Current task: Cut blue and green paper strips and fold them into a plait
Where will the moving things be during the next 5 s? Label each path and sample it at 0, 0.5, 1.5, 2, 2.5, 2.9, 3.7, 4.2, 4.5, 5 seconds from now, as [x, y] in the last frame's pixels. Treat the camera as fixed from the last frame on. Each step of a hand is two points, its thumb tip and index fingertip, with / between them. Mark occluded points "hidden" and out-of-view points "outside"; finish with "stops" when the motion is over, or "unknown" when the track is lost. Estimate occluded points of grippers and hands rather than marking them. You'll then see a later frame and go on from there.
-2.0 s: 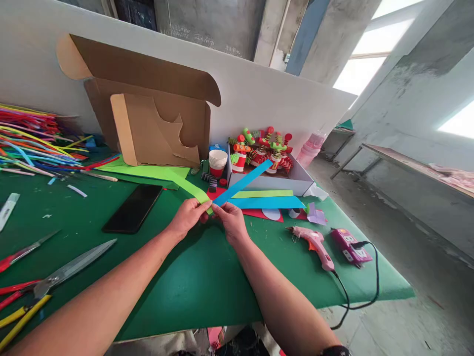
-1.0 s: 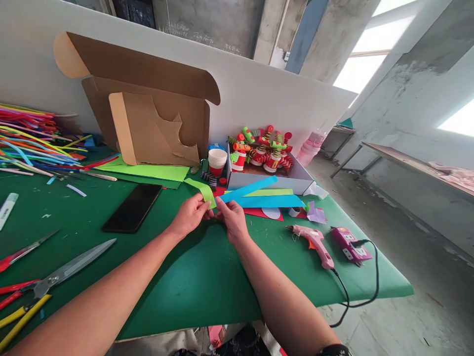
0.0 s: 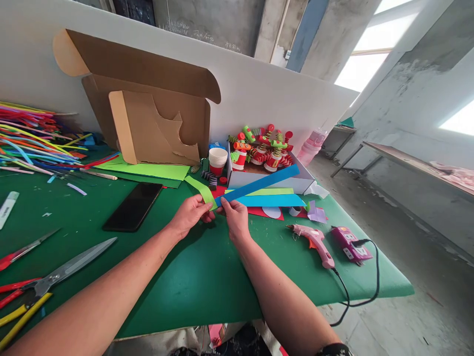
blue paper strip: [257, 185] [251, 184] [254, 181] [160, 226] [164, 246] [160, 199] [153, 211] [157, 205] [154, 199] [155, 184]
green paper strip: [202, 189] [202, 188] [200, 187] [199, 187] [203, 188] [214, 185] [215, 187] [217, 187] [216, 189] [221, 190]
right hand: [220, 195]/[221, 208] [221, 197]/[223, 206] [216, 200]/[219, 209] [216, 205]/[209, 202] [211, 203]/[210, 202] [214, 201]/[216, 204] [218, 194]/[215, 205] [217, 195]/[216, 202] [215, 197]/[215, 202] [212, 201]/[220, 205]

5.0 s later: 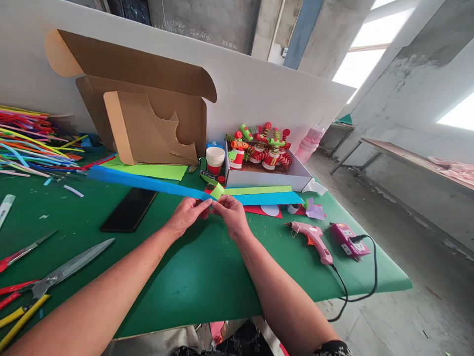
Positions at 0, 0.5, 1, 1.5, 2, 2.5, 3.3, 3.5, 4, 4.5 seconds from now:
blue paper strip: [152, 184] [155, 174] [172, 167] [190, 169] [183, 161] [183, 169] [187, 169] [181, 164] [179, 167] [182, 172]
left hand: [215, 199]/[210, 210] [216, 198]/[210, 208] [216, 199]/[208, 208] [216, 199]/[212, 202] [218, 202]/[212, 204] [223, 209]/[215, 214] [217, 199]/[213, 207] [214, 196]/[211, 207] [213, 195]/[208, 203] [218, 202]/[212, 209]
right hand: [209, 200]/[218, 204] [208, 201]/[213, 206] [204, 206]/[208, 204] [207, 202]/[212, 204] [209, 199]/[212, 202] [211, 197]/[216, 205] [210, 199]/[214, 204] [209, 200]/[214, 205] [206, 202]/[212, 207] [209, 199]/[214, 203]

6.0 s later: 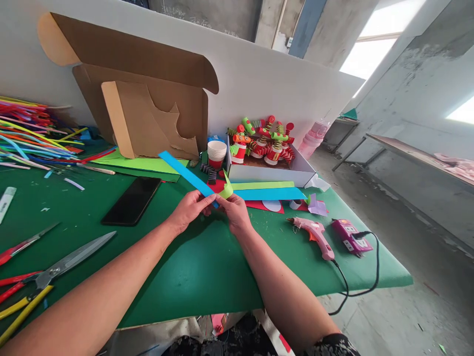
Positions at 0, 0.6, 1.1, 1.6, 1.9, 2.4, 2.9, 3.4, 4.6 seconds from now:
blue paper strip: [187, 175] [176, 170] [172, 160] [175, 160] [177, 156] [182, 158] [187, 163] [218, 161] [226, 169]
green paper strip: [228, 187] [224, 187] [224, 185] [223, 188] [223, 189] [221, 191] [219, 186] [224, 183] [165, 200]
left hand: [219, 194]/[215, 202] [221, 195]/[214, 206] [218, 192]/[212, 204] [218, 195]/[210, 206] [219, 196]/[210, 205] [220, 197]/[210, 205] [218, 194]/[212, 205] [219, 200]/[211, 197] [211, 187]/[208, 203]

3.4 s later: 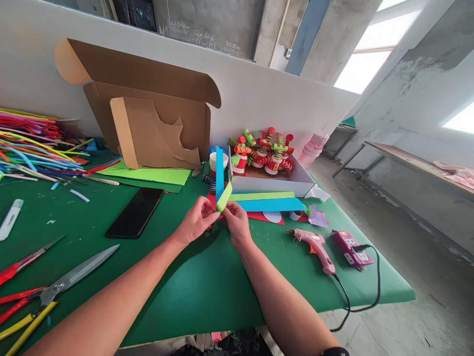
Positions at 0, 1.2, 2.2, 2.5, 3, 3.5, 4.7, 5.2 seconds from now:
blue paper strip: [220, 174] [228, 182] [224, 181] [225, 182] [230, 182] [233, 183] [220, 180] [225, 185]
green paper strip: [225, 196] [168, 214] [164, 207] [167, 212] [179, 193] [178, 202] [166, 204] [174, 205]
left hand: [220, 213]/[212, 210] [213, 200]/[210, 216] [216, 203]/[209, 216] [215, 202]/[207, 216] [219, 206]/[210, 219] [215, 204]/[209, 218] [214, 199]/[209, 211] [218, 204]/[214, 211]
right hand: [218, 205]/[221, 207] [216, 204]/[218, 209] [214, 205]/[216, 209] [212, 207]/[216, 210] [217, 204]/[219, 211] stops

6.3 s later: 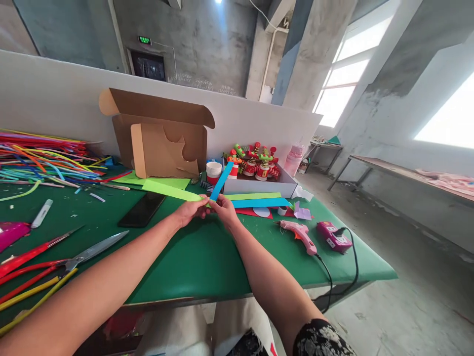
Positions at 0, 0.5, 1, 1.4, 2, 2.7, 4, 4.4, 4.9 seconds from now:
blue paper strip: [221, 181] [218, 180] [217, 181] [224, 182] [229, 181] [228, 185] [241, 187] [235, 184] [240, 188]
green paper strip: [173, 192] [173, 195] [181, 197] [187, 194] [193, 192] [203, 185] [197, 187] stops
left hand: [212, 195]/[212, 199] [211, 194]/[212, 194] [210, 190]/[209, 200] [194, 185]/[194, 184] [168, 174]/[169, 180] [213, 196]/[211, 202] [215, 204]/[217, 202] stops
right hand: [206, 196]/[211, 200] [208, 193]/[214, 201] [209, 197]/[214, 203] [213, 198]/[221, 204] [220, 197]/[227, 202] [210, 199]/[216, 204] [210, 198]/[216, 203] stops

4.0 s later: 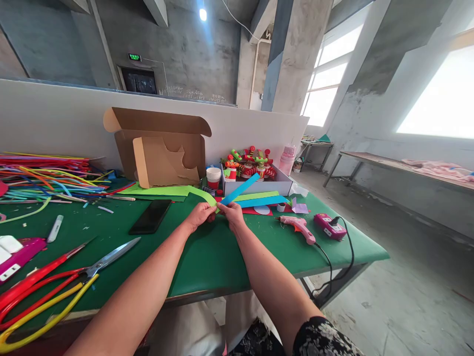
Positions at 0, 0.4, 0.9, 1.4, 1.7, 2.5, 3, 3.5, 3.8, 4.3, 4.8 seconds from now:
blue paper strip: [241, 189] [235, 186] [240, 190] [192, 226] [195, 227] [185, 199] [184, 200] [182, 200] [185, 198] [187, 198] [190, 197]
green paper strip: [200, 193] [201, 193] [200, 190] [201, 191] [201, 191] [216, 186] [218, 186] [219, 183] [224, 188] [224, 190] [227, 191]

